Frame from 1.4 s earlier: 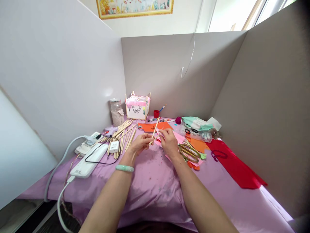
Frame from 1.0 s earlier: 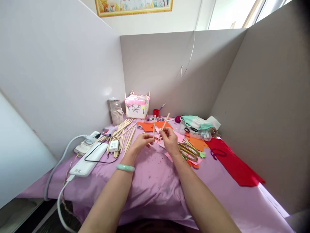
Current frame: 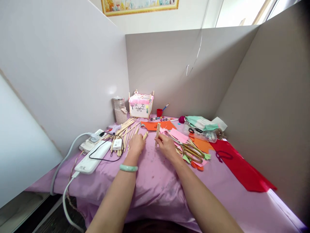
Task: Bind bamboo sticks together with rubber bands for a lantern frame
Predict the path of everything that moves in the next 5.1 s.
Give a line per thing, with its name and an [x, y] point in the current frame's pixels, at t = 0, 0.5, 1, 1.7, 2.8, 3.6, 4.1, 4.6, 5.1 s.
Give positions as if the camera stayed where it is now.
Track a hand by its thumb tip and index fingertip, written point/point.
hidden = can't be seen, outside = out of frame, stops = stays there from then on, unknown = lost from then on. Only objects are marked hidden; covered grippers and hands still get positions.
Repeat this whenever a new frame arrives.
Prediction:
pair of loose bamboo sticks: [157, 135] [159, 134] [158, 135] [158, 135] [158, 135] [157, 135] [158, 135] [158, 136] [150, 135]
left hand: [145, 139]/[142, 139] [142, 139]/[140, 139] [143, 139]/[142, 138] [142, 140]/[141, 138] [148, 126]/[144, 128] [148, 126]/[142, 134] [151, 127]/[149, 130] stops
right hand: [156, 139]/[156, 142] [157, 138]/[158, 140] [157, 138]/[157, 141] [156, 138]/[157, 141] [156, 138]/[158, 142] [156, 138]/[158, 142] [156, 138]/[158, 142] [157, 138]/[158, 142] [150, 142]/[152, 142]

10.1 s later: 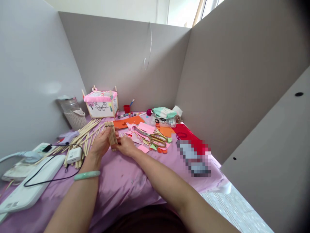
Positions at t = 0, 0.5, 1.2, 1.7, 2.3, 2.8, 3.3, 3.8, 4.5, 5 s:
left hand: [112, 128]/[117, 129] [113, 128]/[114, 130] [108, 126]/[113, 128] [109, 126]/[112, 128] [108, 125]/[113, 127] [109, 126]/[113, 127] [101, 123]/[111, 128] [101, 121]/[110, 126] [110, 124]/[111, 128] [109, 121]/[112, 127]

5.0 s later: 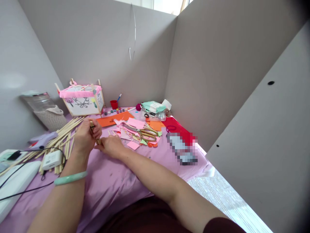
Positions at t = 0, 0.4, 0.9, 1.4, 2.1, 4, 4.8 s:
bundle of rubber-banded bamboo sticks: [95, 133] [91, 134] [92, 133] [96, 132] [94, 133] hidden [96, 155]
left hand: [89, 118]/[95, 125] [86, 119]/[93, 124] [97, 125]/[98, 128] unknown
right hand: [91, 148]/[101, 146] [93, 148]/[102, 146] [97, 147]/[103, 145] [98, 146]/[102, 146] [99, 147]/[104, 144] [108, 135]/[110, 138] [106, 139]/[107, 141]

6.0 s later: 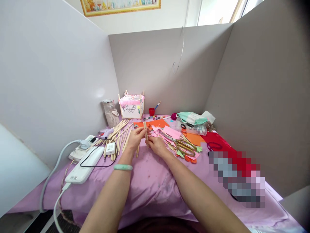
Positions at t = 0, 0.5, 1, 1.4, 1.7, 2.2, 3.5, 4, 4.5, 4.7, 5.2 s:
pair of loose bamboo sticks: [146, 134] [144, 133] [144, 133] [144, 133] hidden hidden [144, 131] [141, 135] [139, 135] [141, 133] [147, 133]
left hand: [147, 129]/[149, 130] [143, 124]/[147, 126] [145, 124]/[145, 130] [145, 125]/[144, 129] [146, 124]/[144, 129] [145, 122]/[146, 130] [146, 126]/[148, 130] [137, 124]/[140, 131] [137, 124]/[139, 130] [140, 124]/[141, 130] [151, 125]/[151, 126]
right hand: [146, 141]/[146, 143] [145, 142]/[145, 144] [144, 141]/[145, 143] [144, 141]/[145, 143] [145, 141]/[145, 143] [145, 141]/[146, 143] [144, 144]/[146, 145] [156, 128]/[154, 129] [148, 125]/[148, 128] [147, 125]/[146, 127] [152, 127]/[152, 129]

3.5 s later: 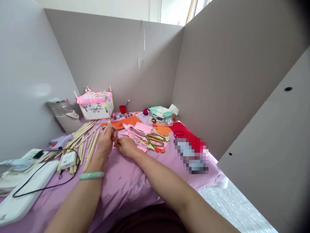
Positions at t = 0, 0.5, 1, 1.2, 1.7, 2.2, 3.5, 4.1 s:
pair of loose bamboo sticks: [112, 132] [107, 137] [104, 137] [107, 135] [113, 134] [115, 137] [114, 138] [122, 130]
left hand: [112, 126]/[115, 130] [101, 126]/[105, 132] [100, 125]/[105, 132] [104, 125]/[107, 131] [116, 124]/[118, 126] [121, 128]/[118, 131] [121, 129]/[120, 132] [123, 129]/[126, 134]
right hand: [114, 145]/[116, 146] [125, 126]/[124, 128] [118, 124]/[119, 127] [118, 125]/[117, 127] [119, 127]/[119, 129] [121, 130]/[122, 132] [123, 126]/[125, 129] [126, 126]/[123, 121]

